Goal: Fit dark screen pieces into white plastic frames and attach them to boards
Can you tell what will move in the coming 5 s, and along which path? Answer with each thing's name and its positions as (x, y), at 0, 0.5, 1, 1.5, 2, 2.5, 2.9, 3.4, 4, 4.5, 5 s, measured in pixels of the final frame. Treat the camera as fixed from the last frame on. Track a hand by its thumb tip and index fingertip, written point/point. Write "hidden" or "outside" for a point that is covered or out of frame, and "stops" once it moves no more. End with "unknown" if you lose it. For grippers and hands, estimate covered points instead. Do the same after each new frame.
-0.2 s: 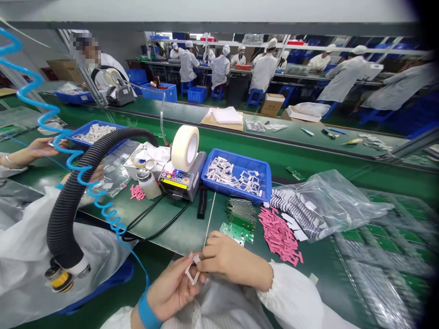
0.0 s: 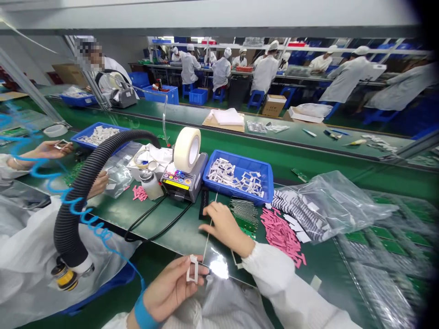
white plastic frame: (193, 270) (174, 264) (86, 283) (132, 284) (207, 308) (222, 304) (218, 305) (214, 298) (185, 259) (198, 267) (196, 284)
dark screen piece: hidden (219, 214) (99, 276) (155, 267) (219, 271) (226, 270) (222, 270) (218, 267) (200, 247) (207, 253) (215, 259)
left hand: (193, 259)/(201, 260) (173, 258)/(180, 255) (79, 288)/(87, 271) (128, 272)/(143, 267) (199, 297)/(216, 297) (214, 315)/(230, 292) (210, 314)/(226, 292) (207, 310)/(223, 285) (176, 244)/(194, 248) (190, 253)/(205, 255) (185, 268)/(208, 278)
right hand: (199, 230)/(202, 220) (215, 218)/(210, 213) (98, 280)/(92, 277) (156, 270)/(139, 264) (226, 272)/(213, 271) (236, 257)/(235, 266) (231, 258)/(231, 267) (225, 253)/(225, 262) (219, 252)/(217, 250) (207, 262)/(208, 245) (228, 278)/(220, 247)

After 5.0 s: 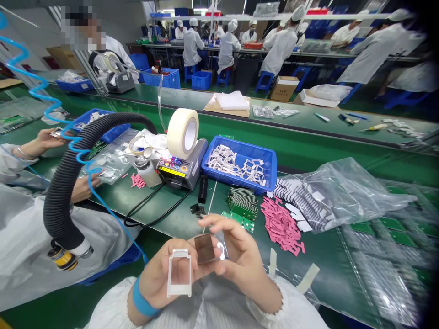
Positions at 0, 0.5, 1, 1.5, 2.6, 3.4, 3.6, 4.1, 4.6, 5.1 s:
white plastic frame: (180, 273) (197, 290) (199, 282) (185, 254) (198, 241) (206, 249) (201, 240) (208, 249) (200, 258) (196, 259)
dark screen piece: (204, 248) (209, 252) (208, 248) (199, 235) (226, 226) (205, 249) (201, 240) (208, 249) (200, 258) (196, 259)
white backing square: hidden hidden hidden hidden hidden hidden hidden (299, 213) (210, 236) (202, 230)
left hand: (170, 256)/(196, 266) (191, 295)/(214, 280) (192, 287)/(214, 272) (178, 242)/(198, 246) (188, 237)/(208, 229) (194, 245)/(212, 233) (190, 233)/(205, 226) (196, 239)/(210, 235) (190, 249)/(208, 244) (185, 251)/(204, 251)
right hand: (216, 268)/(212, 235) (218, 236)/(218, 246) (216, 234)/(216, 243) (215, 242)/(215, 251) (224, 239)/(224, 222) (204, 278)/(200, 238) (238, 257)/(238, 212) (296, 203)/(290, 204) (212, 234)/(207, 217) (209, 232)/(202, 234)

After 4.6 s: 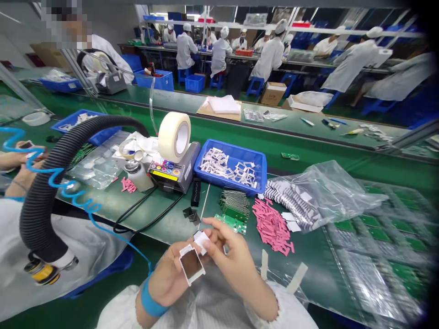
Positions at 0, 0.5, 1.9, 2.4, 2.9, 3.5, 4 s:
white plastic frame: (191, 264) (187, 266) (190, 242) (192, 240) (204, 244) (202, 248) (192, 250)
white backing square: (202, 241) (194, 235) (191, 241) (193, 239) (204, 243) (202, 247) (192, 249)
pink connector strip: hidden hidden hidden hidden (257, 227) (229, 248) (197, 263)
left hand: (181, 256)/(200, 249) (176, 258)/(196, 256) (180, 241)/(192, 228) (188, 239)/(196, 229) (196, 235)/(205, 232) (192, 241)/(203, 235) (185, 245)/(198, 237)
right hand: (204, 239)/(199, 221) (201, 237)/(194, 239) (201, 248)/(194, 242) (198, 246)/(194, 241) (261, 223)/(264, 225) (240, 237)/(235, 242) (209, 249)/(201, 258)

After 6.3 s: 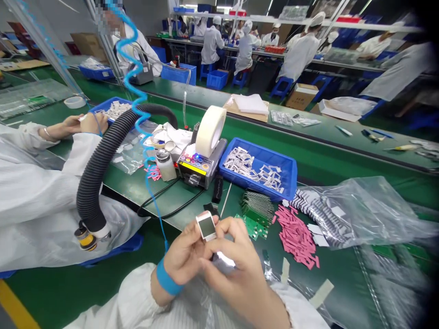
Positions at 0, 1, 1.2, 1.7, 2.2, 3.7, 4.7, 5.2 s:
white plastic frame: (206, 226) (214, 222) (201, 215) (221, 251) (219, 242) hidden hidden hidden
dark screen piece: (206, 226) (214, 222) (201, 216) hidden hidden hidden hidden hidden
white backing square: hidden hidden hidden (221, 251) (219, 241) hidden hidden hidden
green circuit board: (252, 226) (252, 226) (252, 226) (252, 226) (249, 223) (245, 240) (304, 165) (335, 173)
left hand: (204, 223)/(208, 219) (212, 222)/(212, 214) (203, 219)/(206, 217) (216, 245)/(219, 233) (217, 233)/(221, 229) (227, 242)/(232, 237) (197, 226)/(197, 221) (224, 241)/(226, 238)
right hand: (204, 252)/(206, 262) (220, 220)/(219, 212) (197, 255)/(200, 219) (234, 260)/(233, 248) (253, 226)/(254, 228) (230, 229)/(232, 223) (302, 162)/(303, 163) (250, 264)/(242, 241)

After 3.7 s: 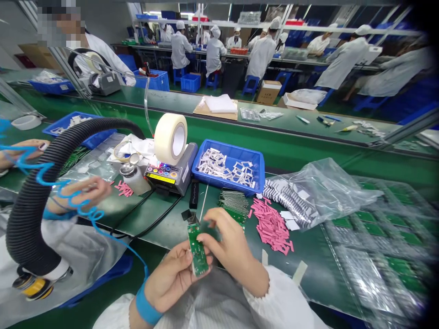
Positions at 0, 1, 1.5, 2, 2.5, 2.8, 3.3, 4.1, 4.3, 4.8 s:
green circuit board: (198, 249) (267, 158) (281, 165) (281, 165) (281, 165) (281, 165) hidden hidden hidden hidden
white plastic frame: (227, 248) (227, 248) (228, 250) (179, 260) (133, 264) (81, 275) (93, 273) (163, 314) (173, 315) (180, 302)
dark screen piece: hidden hidden hidden hidden hidden (128, 239) (75, 275) (188, 277) (192, 275) (193, 263)
left hand: (194, 251)/(201, 243) (173, 238)/(172, 232) (198, 248)/(201, 244) (178, 244)/(187, 250) (131, 258)/(133, 258) (77, 277)/(82, 260) (87, 273)/(91, 255) (152, 308)/(183, 296) (164, 317)/(190, 293) (171, 311)/(193, 286)
right hand: (196, 236)/(199, 229) (267, 155)/(268, 155) (229, 264)/(220, 243) (174, 279)/(177, 258) (184, 214)/(185, 217) (134, 241)/(128, 243) (83, 275)/(79, 276) (205, 260)/(202, 268) (210, 256)/(206, 267) (205, 251)/(203, 261)

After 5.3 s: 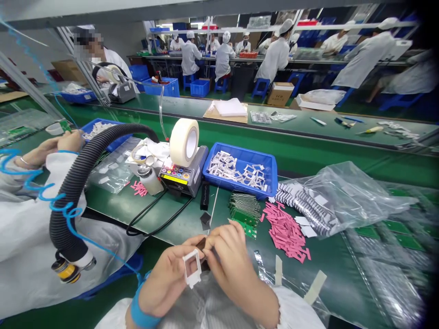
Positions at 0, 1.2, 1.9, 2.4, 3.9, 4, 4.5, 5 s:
white plastic frame: (192, 268) (180, 290) (193, 309) (183, 279) (189, 247) (194, 246) (195, 237) (196, 242)
dark screen piece: (202, 245) (204, 269) (207, 267) (201, 253) (218, 243) (212, 253) (195, 236) (196, 242)
left hand: (185, 261)/(202, 256) (173, 271)/(196, 283) (182, 328)/(212, 303) (176, 264)/(198, 272) (184, 248)/(190, 234) (192, 253)/(191, 235) (198, 247)/(188, 239) (191, 234)/(200, 229)
right hand: (212, 246)/(208, 254) (212, 293)/(205, 256) (216, 253)/(217, 261) (220, 266)/(220, 275) (218, 251)/(223, 237) (210, 259)/(216, 245) (197, 244)/(202, 236) (289, 222)/(284, 217)

